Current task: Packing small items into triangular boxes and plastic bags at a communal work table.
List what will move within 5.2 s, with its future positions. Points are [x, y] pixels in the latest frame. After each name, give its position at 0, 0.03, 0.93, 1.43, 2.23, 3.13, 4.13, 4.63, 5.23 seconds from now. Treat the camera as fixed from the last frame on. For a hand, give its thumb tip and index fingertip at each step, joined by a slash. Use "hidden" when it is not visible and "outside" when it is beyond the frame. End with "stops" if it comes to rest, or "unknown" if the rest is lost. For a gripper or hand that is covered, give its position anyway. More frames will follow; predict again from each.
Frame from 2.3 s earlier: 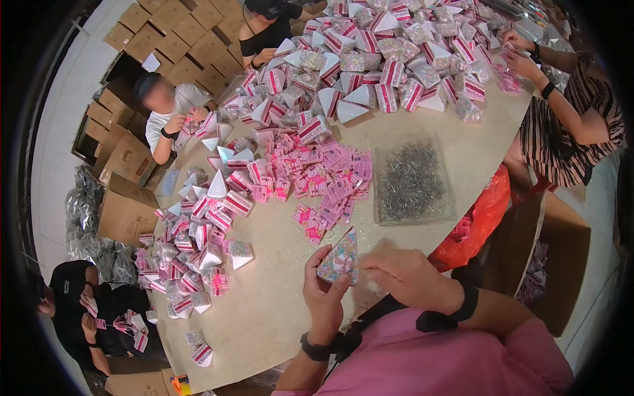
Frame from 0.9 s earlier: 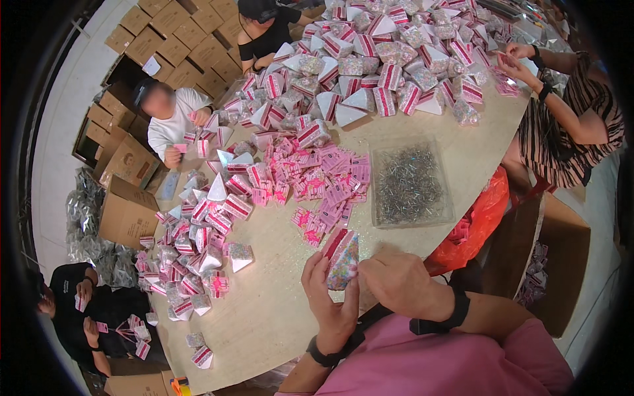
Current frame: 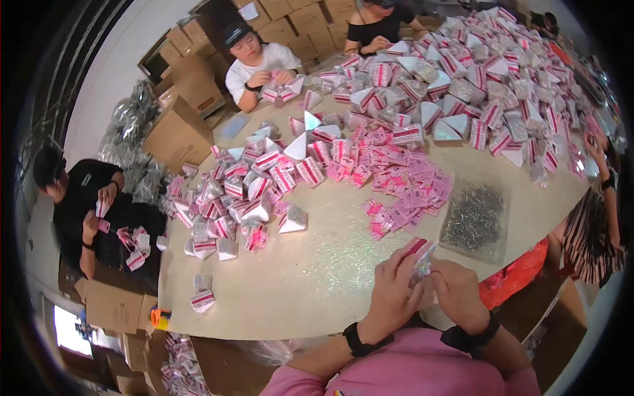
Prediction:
glittery cake-slice ornament: [420, 260] [421, 261] [412, 258] [291, 228] [311, 224] stops
glittery cake-slice ornament: [202, 301] [202, 301] [202, 301] [202, 301] [203, 297] [221, 273] [205, 264] [236, 273] [216, 293]
glittery cake-slice ornament: [202, 283] [202, 283] [202, 283] [202, 283] [202, 283] [220, 303] [200, 268] stops
left hand: [419, 283]/[414, 253] [419, 284]/[415, 254] [401, 283]/[392, 254] [291, 239]/[281, 234] [208, 291]/[193, 288] [209, 308]/[205, 311] [212, 264]/[192, 264] [238, 277]/[231, 273] [214, 297]/[205, 292]
right hand: [433, 276]/[431, 267] [433, 275]/[429, 263] [416, 269]/[420, 267] [394, 279]/[395, 282] [422, 276]/[420, 278] [429, 276]/[428, 278] stops

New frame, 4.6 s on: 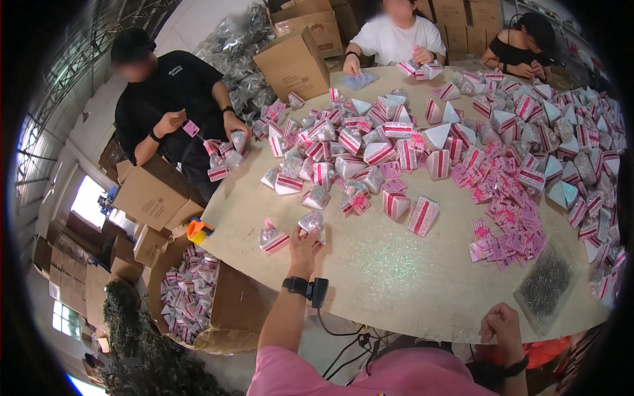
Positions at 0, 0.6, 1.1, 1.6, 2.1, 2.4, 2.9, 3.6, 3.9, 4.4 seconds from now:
glittery cake-slice ornament: [312, 224] [279, 234] [271, 238] [263, 240] stops
pink card tag: hidden hidden hidden hidden hidden hidden [481, 230] [471, 235] [484, 230] [504, 264]
left hand: [316, 230]/[307, 221] [276, 237]/[265, 227] [272, 239]/[267, 235] [255, 244]/[244, 243] [382, 277]/[382, 268] [442, 289]/[445, 281] [482, 258]/[481, 242] [482, 246]/[471, 217] [485, 227]/[483, 213] [505, 277]/[506, 241]
right hand: [491, 318]/[489, 319] [490, 319]/[488, 319] [490, 320]/[489, 321] [501, 317]/[500, 319] [555, 313]/[556, 310] [540, 305]/[541, 299] [548, 298]/[549, 298] [548, 287]/[546, 284] [551, 283]/[549, 279] [525, 290]/[522, 290]

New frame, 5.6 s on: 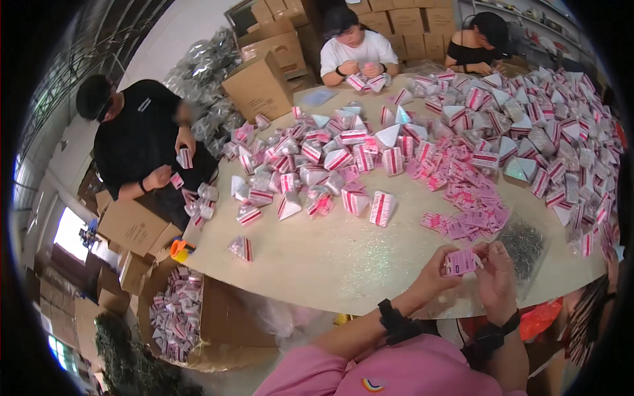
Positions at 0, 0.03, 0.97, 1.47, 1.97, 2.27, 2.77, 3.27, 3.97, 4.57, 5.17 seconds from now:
glittery cake-slice ornament: [241, 248] [241, 248] [241, 248] [241, 248] [241, 248] [239, 257] [310, 254] [424, 249] [438, 247] [434, 249] [435, 252]
pink card tag: [461, 261] [460, 261] [452, 312] hidden hidden hidden hidden hidden hidden hidden hidden
left hand: [459, 280]/[457, 249] [457, 281]/[456, 251] [439, 286]/[436, 276] [417, 277]/[415, 286] [259, 237]/[246, 227] [237, 249]/[230, 243] [299, 243]/[308, 237] [419, 250]/[419, 229] [443, 272]/[424, 231] [442, 275]/[422, 233] [445, 281]/[426, 239]
right hand: [493, 249]/[492, 248] [493, 247]/[492, 248] [441, 280]/[443, 278] [418, 286]/[421, 281] [424, 289]/[425, 283] [414, 289]/[416, 286] [420, 290]/[421, 288] [458, 273]/[453, 265] [459, 274]/[455, 265] [458, 274]/[455, 270] [461, 275]/[459, 272]

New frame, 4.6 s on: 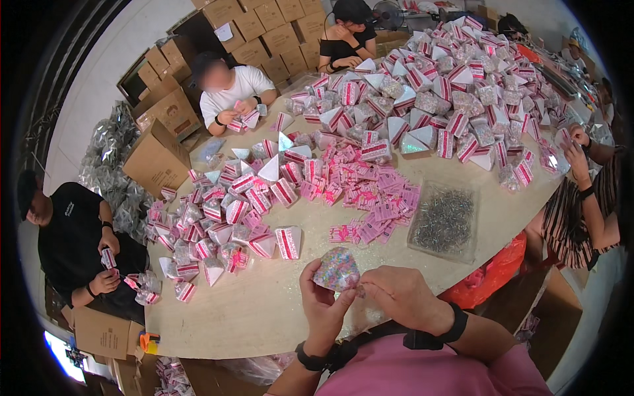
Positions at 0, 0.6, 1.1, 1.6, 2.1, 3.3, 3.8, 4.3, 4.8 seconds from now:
glittery cake-slice ornament: [337, 270] [342, 270] [344, 271] [344, 279] [246, 259] stops
left hand: [355, 291]/[319, 260] [365, 292]/[325, 263] [362, 289]/[327, 264] [361, 292]/[334, 267] [276, 293]/[259, 281] [331, 323]/[316, 307] stops
right hand: [366, 287]/[363, 284] [373, 284]/[371, 282] [374, 286]/[372, 278] [365, 286]/[362, 268] [437, 228]/[435, 221] [461, 206]/[458, 201] [447, 212]/[443, 205] [427, 229]/[421, 221] [350, 301]/[347, 294]

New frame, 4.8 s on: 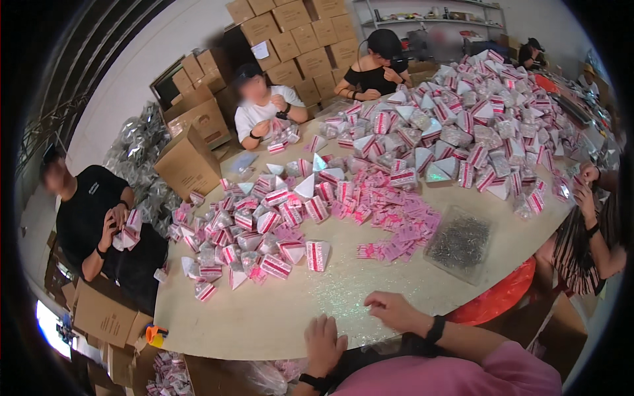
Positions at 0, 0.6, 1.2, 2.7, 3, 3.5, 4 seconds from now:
pile of pink card tags: [389, 211] [389, 211] [389, 211] [389, 209] [387, 205] [368, 211] [366, 226]
left hand: [345, 338]/[331, 320] [359, 324]/[360, 327] [355, 325]/[363, 338] [409, 265]/[419, 237] [433, 243]/[435, 216] [408, 250]/[402, 225] [382, 218]/[378, 200]
right hand: [371, 312]/[368, 306] [360, 317]/[357, 311] [362, 320]/[361, 319] [453, 285]/[456, 286] [453, 293]/[454, 292] [450, 295]/[451, 295] [454, 290]/[456, 291]

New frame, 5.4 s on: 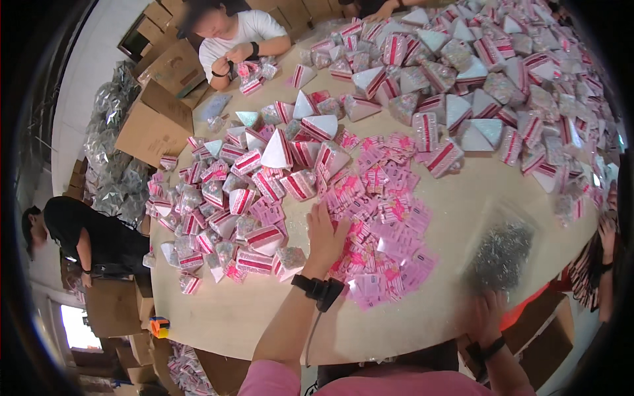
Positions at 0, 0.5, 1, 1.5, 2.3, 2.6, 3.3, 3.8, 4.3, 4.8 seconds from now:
pink card tag: hidden hidden hidden hidden [331, 306] [366, 317] [389, 345] [398, 349] [396, 350] [400, 355]
left hand: [346, 219]/[324, 200] [340, 284]/[335, 274] [323, 282]/[319, 283] [323, 282]/[320, 283] [327, 290]/[333, 292] [351, 312]/[360, 299] [373, 338]/[376, 322] [382, 342]/[385, 323] [392, 346]/[393, 327] [387, 346]/[386, 341]
right hand: [474, 307]/[478, 303] [477, 298]/[479, 302] [476, 295]/[478, 297] [475, 295]/[478, 297] [474, 299]/[478, 298] [439, 331]/[443, 329] [411, 348]/[410, 345] [411, 348]/[412, 346] [404, 343]/[403, 341] [402, 343]/[401, 341]

